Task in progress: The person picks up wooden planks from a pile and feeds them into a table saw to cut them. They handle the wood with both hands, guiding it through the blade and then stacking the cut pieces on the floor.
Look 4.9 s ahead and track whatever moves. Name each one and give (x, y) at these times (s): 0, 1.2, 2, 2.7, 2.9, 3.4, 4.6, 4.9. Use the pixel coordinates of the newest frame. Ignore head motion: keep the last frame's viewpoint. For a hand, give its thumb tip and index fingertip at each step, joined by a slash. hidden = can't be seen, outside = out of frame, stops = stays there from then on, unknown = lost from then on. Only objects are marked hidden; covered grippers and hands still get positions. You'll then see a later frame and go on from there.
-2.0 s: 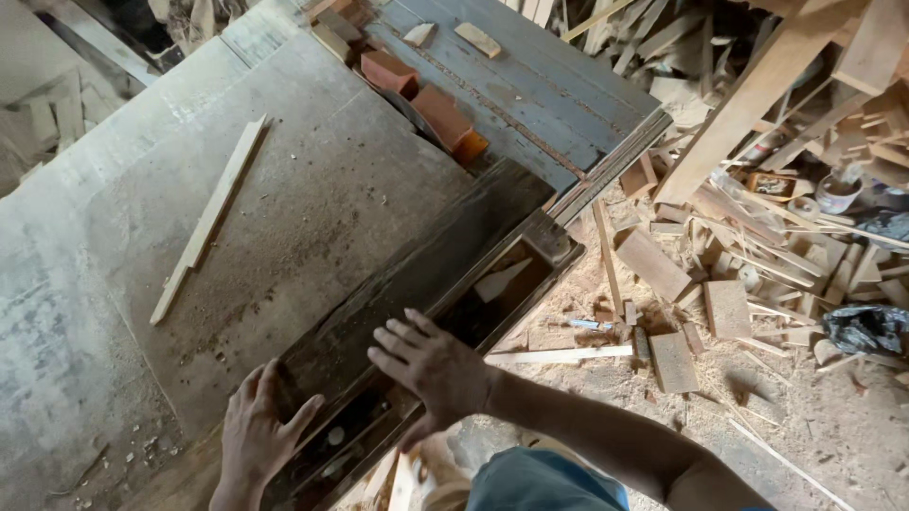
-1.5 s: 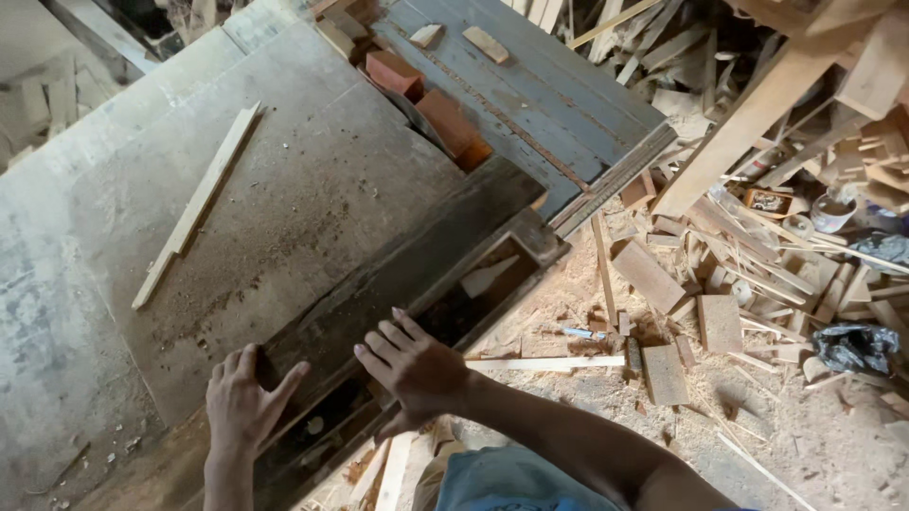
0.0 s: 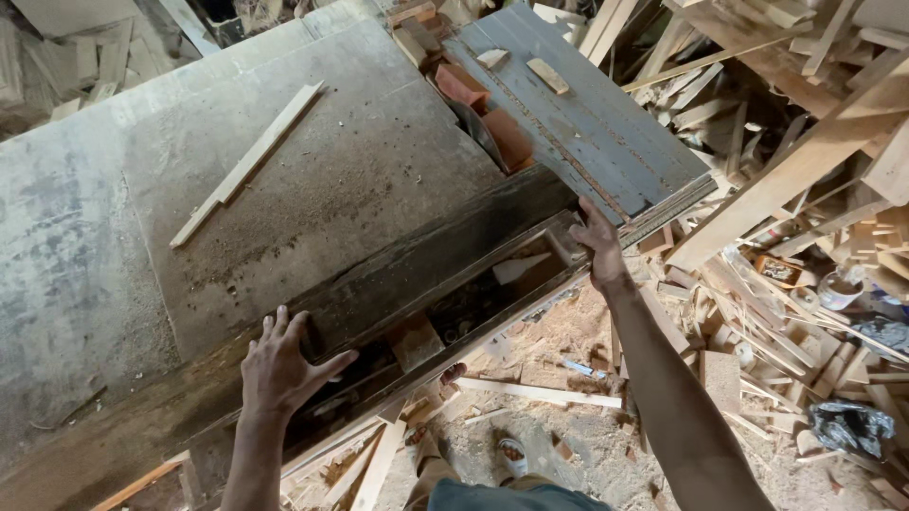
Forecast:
long weathered plank: (270, 352) (268, 353) (266, 323) (256, 287) (252, 281) (246, 293) (233, 300) (234, 308)
sliding saw sled with wooden fence: (192, 241) (191, 233) (191, 217) (183, 191) (182, 182) (171, 198) (163, 216) (169, 233)
left hand: (357, 359)/(308, 319) (352, 358)/(296, 327) (345, 373)/(309, 295) (329, 330)/(296, 261) (329, 320)/(296, 253) (332, 314)/(297, 252) (345, 308)/(297, 247) (353, 312)/(290, 243)
right hand: (572, 233)/(582, 199) (573, 227)/(574, 205) (399, 346)/(411, 297) (379, 293)/(391, 257) (379, 281)/(389, 247) (379, 279)/(388, 250) (378, 278)/(389, 246) (387, 273)/(396, 246)

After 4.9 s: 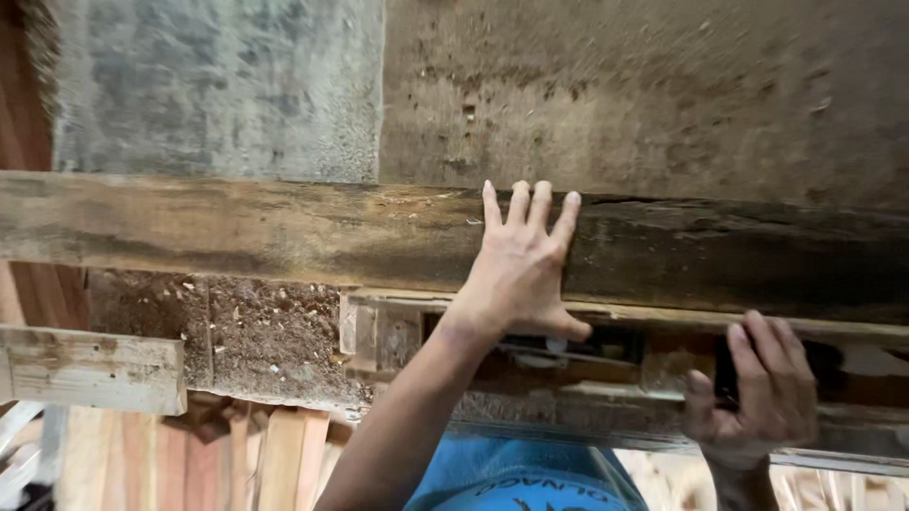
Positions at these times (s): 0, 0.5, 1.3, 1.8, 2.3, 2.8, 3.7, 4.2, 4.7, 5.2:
long weathered plank: (454, 238) (479, 237) (481, 242) (473, 217) (434, 169) (414, 311) (356, 305) (337, 292) (447, 309) (478, 352)
sliding saw sled with wooden fence: (433, 78) (490, 69) (571, 85) (521, 19) outside (418, 190) (347, 159) (336, 105) (465, 61) (496, 238)
left hand: (588, 347)/(575, 200) (573, 355)/(570, 204) (559, 337)/(566, 196) (556, 301)/(556, 169) (586, 280)/(578, 139) (544, 399)/(541, 271) (527, 403)/(509, 266) (426, 99)/(412, 31) (467, 40)/(454, 60) outside
right hand: (701, 384)/(733, 336) (699, 399)/(724, 356) (709, 374)/(730, 328) (691, 358)/(734, 306) (668, 292)/(734, 238) (620, 437)/(694, 399) (644, 417)/(696, 389) (604, 413)/(650, 394) (635, 416)/(672, 406) outside

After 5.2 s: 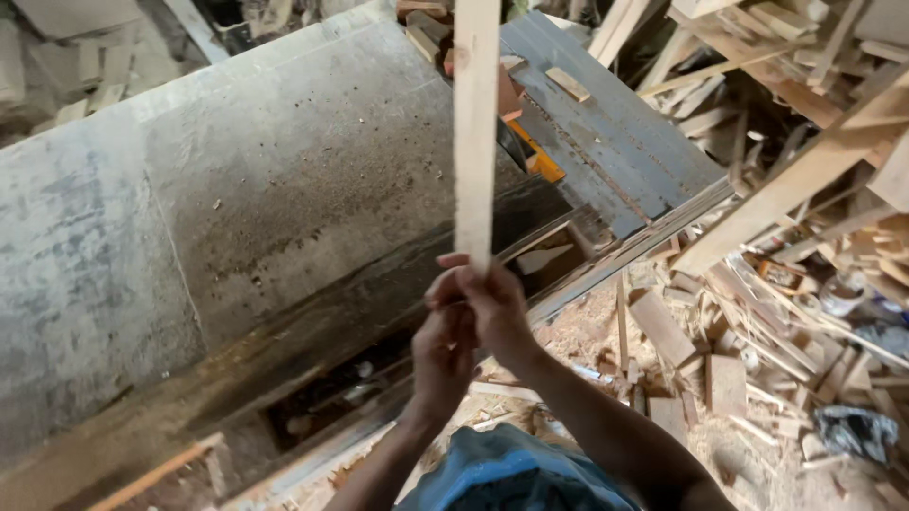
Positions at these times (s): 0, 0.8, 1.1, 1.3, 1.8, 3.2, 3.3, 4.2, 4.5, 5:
sliding saw sled with wooden fence: (199, 234) (336, 211) (349, 207) (326, 215) (319, 210) (289, 211) (282, 217) (254, 232) (254, 249) (197, 258)
thin pale notched stick: (476, 128) (649, 207) (635, 189) (635, 192) (621, 154) (574, 74) (591, 59) (657, 117) (613, 143) (432, 286)
reddish wood block: (473, 64) (473, 64) (480, 54) (484, 51) (473, 51) (454, 14) hidden hidden hidden hidden
flat reddish wood block: (507, 94) (507, 94) (511, 79) (512, 79) (499, 74) (481, 24) (491, 2) hidden hidden hidden
left hand: (468, 324)/(475, 331) (639, 262)/(639, 261) (651, 270)/(650, 270) (650, 277)/(647, 277) (635, 263)/(640, 270) (622, 272)/(628, 279) (622, 272)/(627, 279) (621, 271)/(625, 278) (629, 289)/(628, 294) (557, 447)/(553, 459)
right hand: (463, 277)/(445, 266) (720, 254)/(724, 279) (696, 242)/(689, 261) (698, 251)/(689, 265) (665, 189)/(673, 210) (618, 106)/(631, 116) (624, 97)/(632, 109) (719, 180)/(725, 196) (726, 222)/(716, 244) (561, 309)/(563, 297)

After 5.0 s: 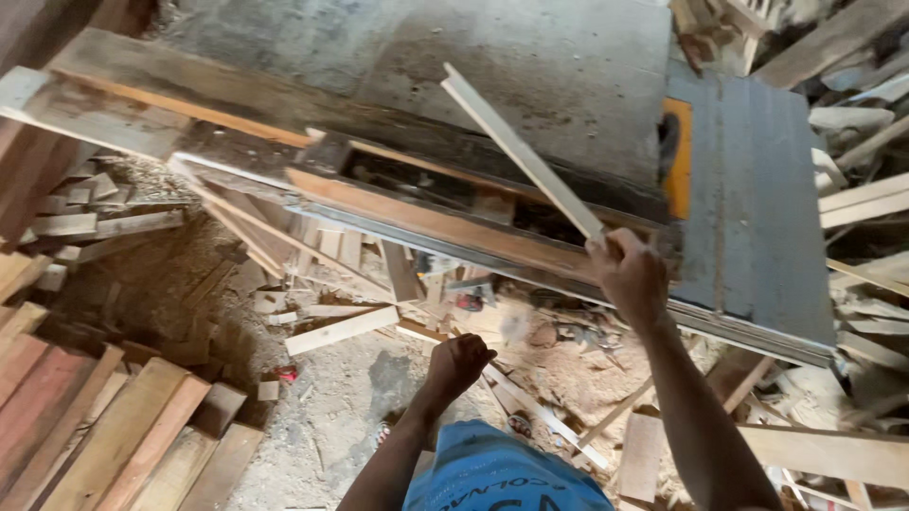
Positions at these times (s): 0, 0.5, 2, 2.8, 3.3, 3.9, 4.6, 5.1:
long weathered plank: (341, 125) (341, 125) (384, 146) (346, 89) outside (253, 8) outside (325, 103)
sliding saw sled with wooden fence: (412, 57) (412, 57) (412, 57) (412, 57) (412, 57) (412, 57) (405, 44) (396, 70)
thin pale notched stick: (525, 156) (465, 82) (470, 46) stops
left hand: (492, 362)/(482, 365) (403, 303)/(388, 309) (280, 125)/(290, 150) (211, 47)/(240, 45) outside outside outside unknown
right hand: (594, 253)/(604, 252) (511, 152)/(524, 150) (391, 141)/(428, 118) (378, 76)/(424, 70) (344, 25)/(395, 0) (325, 189)/(353, 184) (368, 155)/(416, 149) (359, 230)/(397, 208)

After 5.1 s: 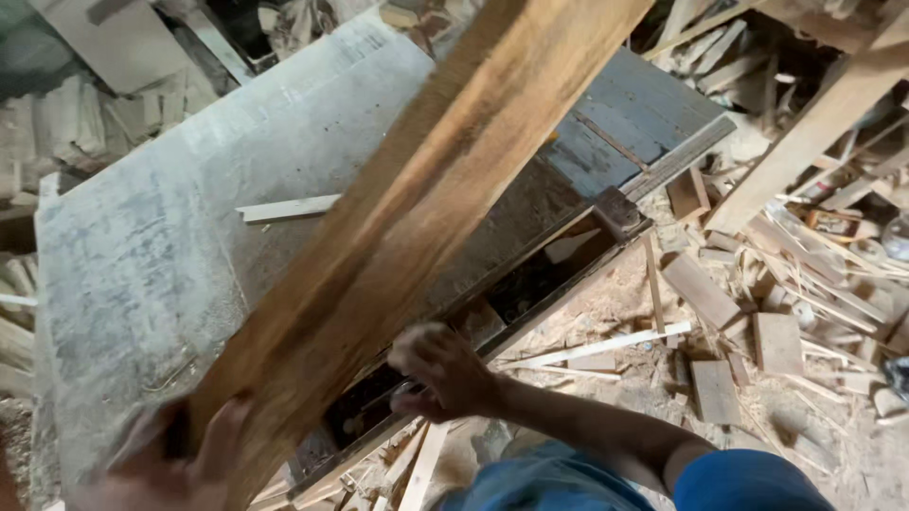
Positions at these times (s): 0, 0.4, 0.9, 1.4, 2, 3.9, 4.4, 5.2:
long weathered plank: (263, 386) (365, 301) (359, 331) (341, 368) (356, 357) (339, 383) (325, 399) (357, 346)
sliding saw sled with wooden fence: (263, 270) (259, 265) (259, 265) (259, 265) (259, 265) (259, 265) (258, 280) (275, 252)
right hand: (391, 425)/(396, 373) (386, 402)/(385, 356) (387, 288)/(390, 259) (388, 298)/(413, 285) (396, 310)/(411, 289) (345, 368)/(360, 325) (504, 370)/(495, 296) (484, 323)/(488, 275)

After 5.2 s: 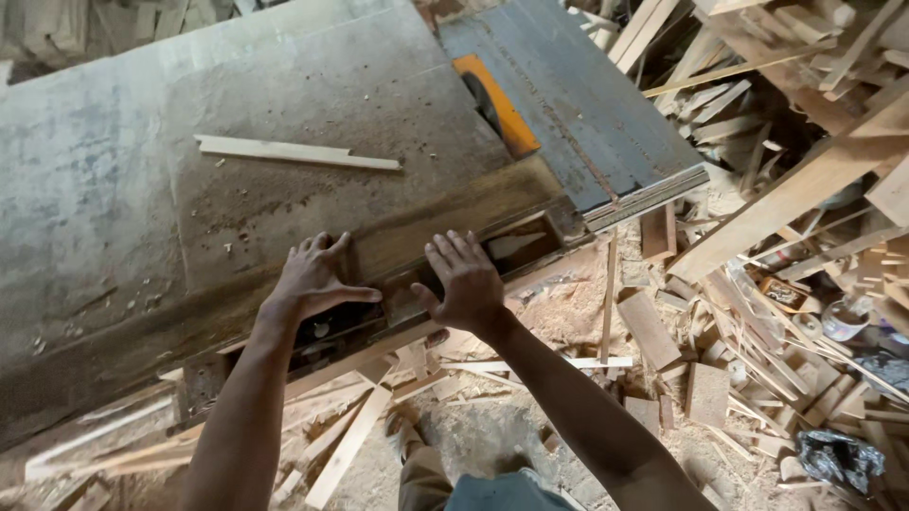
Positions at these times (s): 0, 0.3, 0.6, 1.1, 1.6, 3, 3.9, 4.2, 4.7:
long weathered plank: (277, 295) (283, 258) (266, 250) (271, 235) (267, 226) (262, 213) (256, 208) (254, 204) (255, 200)
sliding saw sled with wooden fence: (220, 185) (218, 157) (211, 146) (211, 143) (206, 140) (198, 141) stops
left hand: (384, 310)/(350, 245) (371, 282)/(340, 221) (367, 266)/(335, 210) (362, 252)/(332, 195) (360, 244)/(330, 190) (370, 207)/(328, 207) (369, 198)/(327, 200) stops
right hand: (412, 300)/(428, 255) (402, 271)/(417, 230) (397, 253)/(409, 215) (393, 239)/(404, 203) (391, 230)/(402, 195) (385, 215)/(396, 181) (380, 203)/(392, 174) stops

